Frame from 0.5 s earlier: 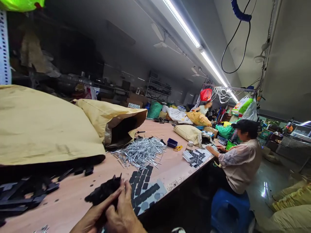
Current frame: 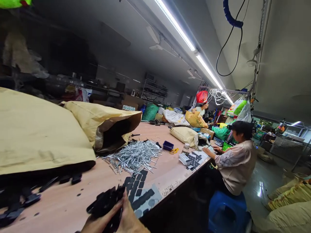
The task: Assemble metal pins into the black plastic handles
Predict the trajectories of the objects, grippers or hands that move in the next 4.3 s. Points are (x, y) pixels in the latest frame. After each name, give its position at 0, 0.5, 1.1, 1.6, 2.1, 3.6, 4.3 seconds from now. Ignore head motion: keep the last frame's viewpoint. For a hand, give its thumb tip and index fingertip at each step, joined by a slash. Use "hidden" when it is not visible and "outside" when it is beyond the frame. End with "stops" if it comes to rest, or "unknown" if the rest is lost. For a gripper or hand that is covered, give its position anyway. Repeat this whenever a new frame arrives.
bunch of black plastic handles with pins: (107, 202) (88, 210) (97, 196) (97, 199) (71, 198) (64, 199) (64, 199)
left hand: (119, 203)/(117, 200) (118, 192)/(117, 194) (116, 191)/(113, 193) (105, 193)/(106, 194) (77, 202)/(73, 205) outside outside

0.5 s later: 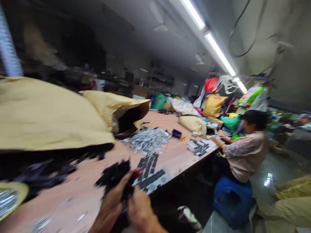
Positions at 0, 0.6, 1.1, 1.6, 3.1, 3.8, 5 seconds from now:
bunch of black plastic handles with pins: (116, 176) (121, 167) (121, 169) (102, 166) (98, 166) stops
black plastic handle with metal pin: hidden hidden hidden hidden (114, 221) outside (88, 210)
left hand: (137, 166)/(137, 167) (135, 165)/(133, 166) (127, 165)/(128, 167) (107, 170)/(105, 172) (117, 215)/(116, 225) (60, 216)/(71, 213) (97, 199)/(104, 194)

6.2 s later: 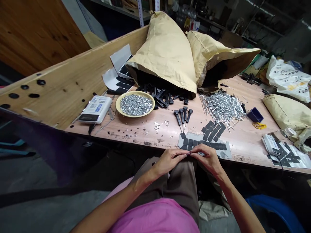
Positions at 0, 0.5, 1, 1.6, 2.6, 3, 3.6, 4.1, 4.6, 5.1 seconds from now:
black plastic handle with metal pin: (188, 154) (190, 159) (189, 156) (192, 153) (207, 159) (196, 159) (194, 162) (196, 163) (214, 174) hidden
black plastic handle with metal pin: (177, 116) (177, 116) (177, 116) (177, 116) (177, 116) (177, 116) (177, 116) (177, 116) (177, 116) (169, 118)
left hand: (189, 156)/(191, 155) (188, 160)/(194, 160) (188, 159)/(194, 157) (189, 154)/(191, 155) (182, 148)/(181, 142) (175, 143)/(174, 137) (169, 135)/(169, 130) (168, 135)/(167, 128) (176, 135)/(181, 133) (183, 128)/(184, 129)
right hand: (190, 154)/(189, 153) (194, 160)/(190, 159) (192, 152)/(193, 160) (197, 145)/(195, 159) (207, 162)/(203, 167) (199, 161)/(196, 166) (190, 160)/(189, 163) (192, 160)/(191, 163) (210, 173)/(206, 173) (214, 160)/(212, 156)

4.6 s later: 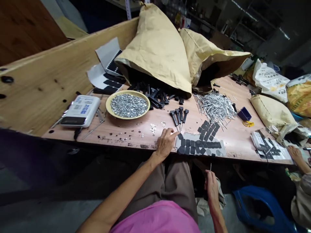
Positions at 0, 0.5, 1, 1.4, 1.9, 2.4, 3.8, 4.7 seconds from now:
black plastic handle with metal pin: (173, 116) (165, 119) (149, 112) (147, 141) (134, 176) (129, 189) (174, 153) (178, 146)
left hand: (173, 136)/(178, 134) (179, 128)/(181, 130) (162, 103)/(163, 102) (161, 119)/(157, 121) (154, 146)/(156, 145) (148, 154)/(148, 153) (179, 148)/(180, 148) (181, 143)/(182, 146)
right hand: (207, 171)/(203, 170) (211, 158)/(209, 154) (171, 125)/(168, 125) (169, 127)/(166, 129) (177, 156)/(175, 156) (157, 167)/(154, 170) (180, 145)/(183, 143) (183, 139)/(186, 137)

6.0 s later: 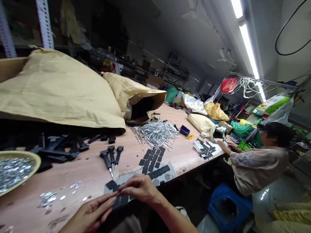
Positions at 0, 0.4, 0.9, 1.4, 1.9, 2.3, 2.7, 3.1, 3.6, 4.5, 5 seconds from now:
black plastic handle with metal pin: (117, 194) (113, 199) (119, 194) (121, 193) (123, 195) (123, 196) (122, 199) (125, 197) (127, 197) (128, 192) (129, 193)
right hand: (116, 194)/(115, 191) (117, 195)/(115, 197) (123, 188)/(121, 191) (126, 188)/(123, 190) (127, 189)/(126, 192) (127, 191)/(126, 193) (129, 193)/(126, 197) (129, 193)/(130, 194) (130, 195)/(128, 198) (132, 190)/(128, 191) (132, 192)/(128, 194)

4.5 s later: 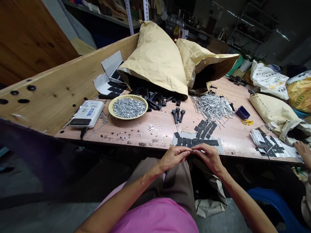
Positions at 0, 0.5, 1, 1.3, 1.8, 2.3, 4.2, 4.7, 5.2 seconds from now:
black plastic handle with metal pin: (190, 151) (190, 152) (192, 152) (192, 150) (193, 151) (192, 151) (196, 159) (187, 159) (185, 176)
left hand: (192, 152)/(194, 153) (190, 153)/(194, 153) (190, 154)/(195, 155) (190, 150)/(194, 152) (191, 151)/(194, 155) (190, 152)/(192, 157) (160, 135)/(161, 128) (158, 134)/(157, 127) (159, 135)/(155, 126)
right hand: (193, 151)/(190, 150) (193, 152)/(189, 152) (195, 150)/(194, 156) (195, 150)/(192, 147) (194, 151)/(193, 150) (194, 151)/(192, 148) (194, 157)/(191, 164) (187, 156)/(185, 162) (184, 157)/(184, 161)

